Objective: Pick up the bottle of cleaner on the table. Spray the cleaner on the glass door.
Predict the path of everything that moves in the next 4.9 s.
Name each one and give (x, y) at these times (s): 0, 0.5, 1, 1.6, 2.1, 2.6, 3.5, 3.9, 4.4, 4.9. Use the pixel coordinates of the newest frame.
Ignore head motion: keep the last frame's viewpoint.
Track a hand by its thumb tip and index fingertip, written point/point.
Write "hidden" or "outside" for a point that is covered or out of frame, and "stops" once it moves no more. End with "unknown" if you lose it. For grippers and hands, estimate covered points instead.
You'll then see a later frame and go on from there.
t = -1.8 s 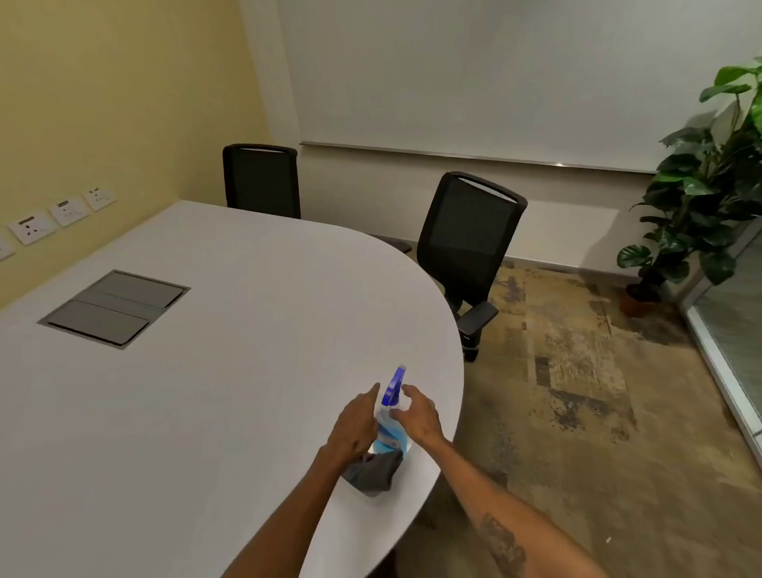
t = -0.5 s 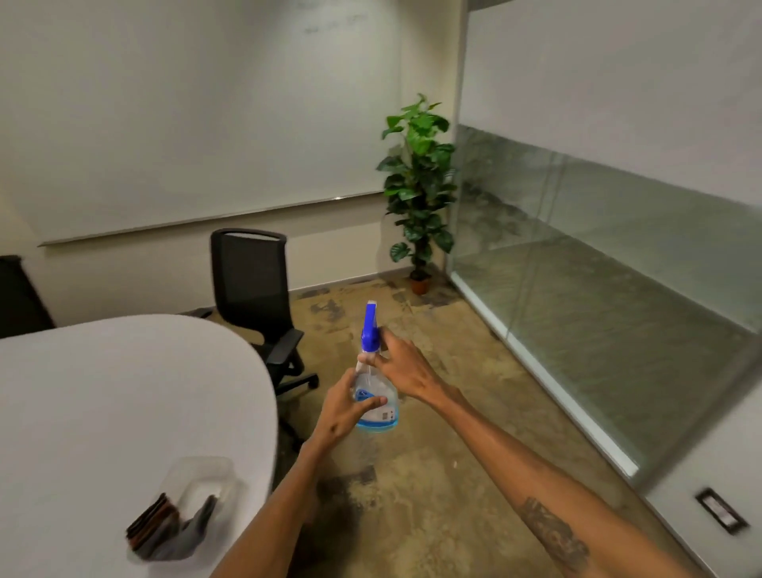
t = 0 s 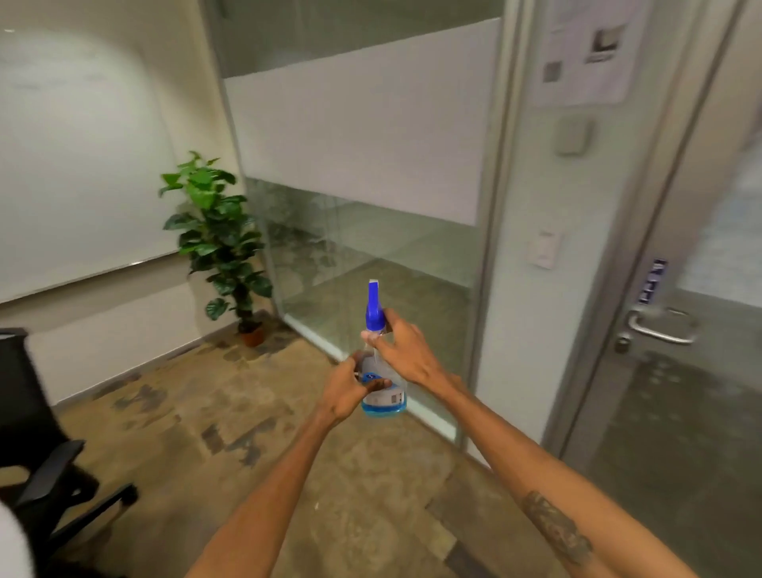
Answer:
blue spray bottle of cleaner: (380, 361) (614, 311) outside outside outside outside outside outside outside outside
left hand: (388, 386)/(375, 362) (633, 329)/(611, 313) outside outside outside outside outside outside outside outside
right hand: (365, 332)/(370, 327) (627, 251)/(651, 240) outside outside outside outside outside outside outside outside

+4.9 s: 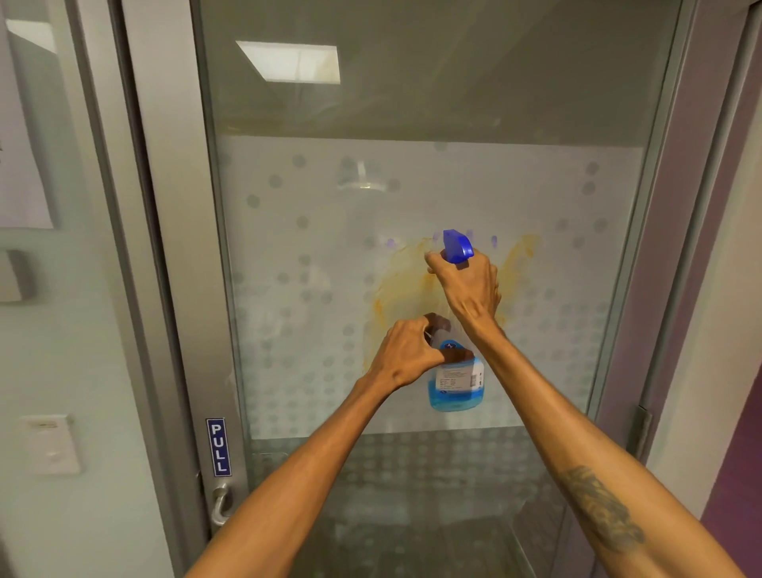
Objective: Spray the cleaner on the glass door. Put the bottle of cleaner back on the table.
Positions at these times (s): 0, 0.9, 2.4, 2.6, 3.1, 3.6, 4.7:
blue spray bottle of cleaner: (457, 333) (389, 349) hidden hidden hidden hidden hidden
left hand: (460, 349)/(441, 332) (398, 365)/(386, 346) unknown
right hand: (435, 255)/(436, 270) (372, 269)/(382, 281) unknown

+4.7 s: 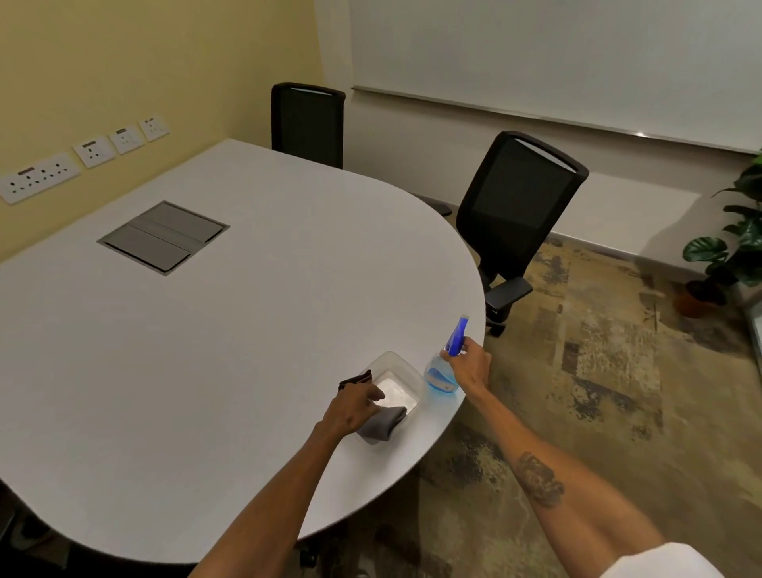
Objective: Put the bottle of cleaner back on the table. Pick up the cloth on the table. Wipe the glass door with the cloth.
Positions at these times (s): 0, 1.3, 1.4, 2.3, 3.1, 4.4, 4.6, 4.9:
grey and orange cloth: (380, 418) (366, 411) (365, 411) (365, 411) (360, 359) hidden hidden hidden
left hand: (378, 408)/(380, 399) (350, 399)/(343, 379) (350, 397)/(343, 376) (339, 393)/(342, 387) (335, 349)/(333, 346) unknown
right hand: (443, 350)/(454, 346) (395, 411)/(414, 412) (391, 414)/(413, 412) (393, 413)/(407, 416) (379, 340)/(398, 324) unknown

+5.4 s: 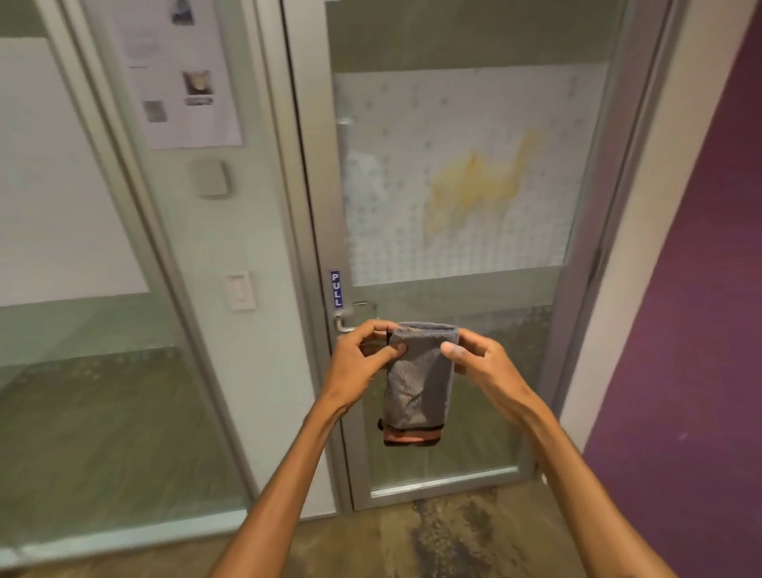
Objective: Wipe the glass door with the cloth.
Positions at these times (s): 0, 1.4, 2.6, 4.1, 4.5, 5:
grey and orange cloth: (418, 384) (497, 249) (555, 149) (553, 153) (560, 149) (554, 184)
left hand: (401, 350)/(401, 332) (489, 208)/(492, 208) (401, 148)/(385, 122) (395, 150)/(379, 126) stops
right hand: (444, 346)/(432, 331) (508, 240)/(500, 238) (539, 150)/(556, 135) (540, 148)/(564, 127) (553, 133)/(572, 112) (547, 181)/(560, 160)

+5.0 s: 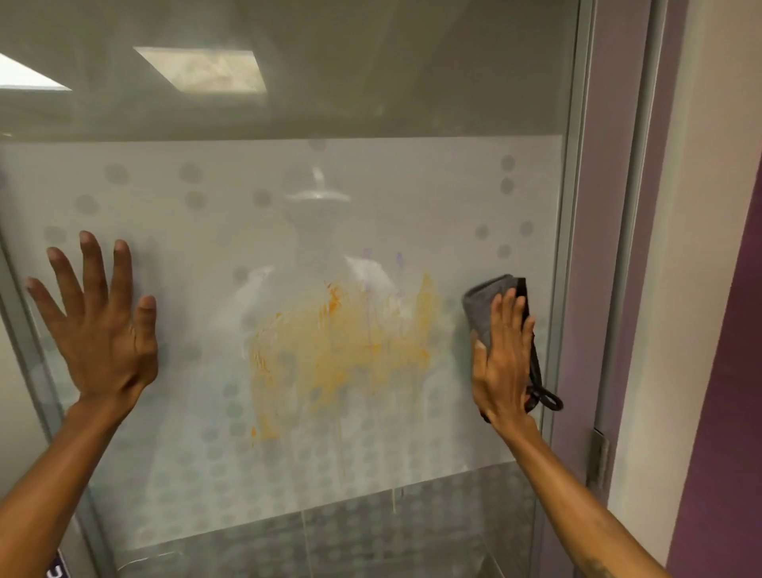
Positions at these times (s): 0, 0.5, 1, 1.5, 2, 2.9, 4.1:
grey and orange cloth: (498, 340) (465, 378) (338, 468) (388, 472) (253, 499) (364, 436) (357, 381)
right hand: (483, 333)/(502, 296) (460, 386)/(463, 348) (321, 488)/(316, 437) (374, 480)/(392, 447) (263, 506)/(248, 463) (332, 414)/(370, 391) (330, 356)/(359, 320)

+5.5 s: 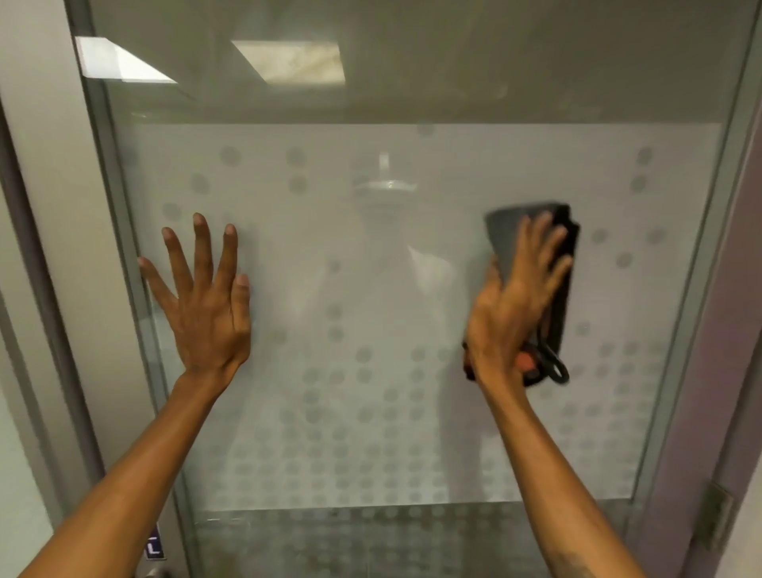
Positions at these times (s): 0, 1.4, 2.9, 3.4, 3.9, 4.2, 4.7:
grey and orange cloth: (527, 286) (475, 397) (305, 471) (330, 383) (337, 534) (414, 433) (232, 508)
left hand: (238, 271)/(217, 225) (199, 272)/(174, 232) (166, 261)/(138, 220) (168, 266)/(147, 224) (164, 267)/(145, 227) (171, 270)/(154, 230) (163, 273)/(150, 236)
right hand: (478, 260)/(510, 220) (486, 399)/(448, 359) (297, 471)/(254, 448) (305, 393)/(284, 344) (312, 540)/(291, 528) (397, 429)/(365, 391) (180, 529)/(173, 494)

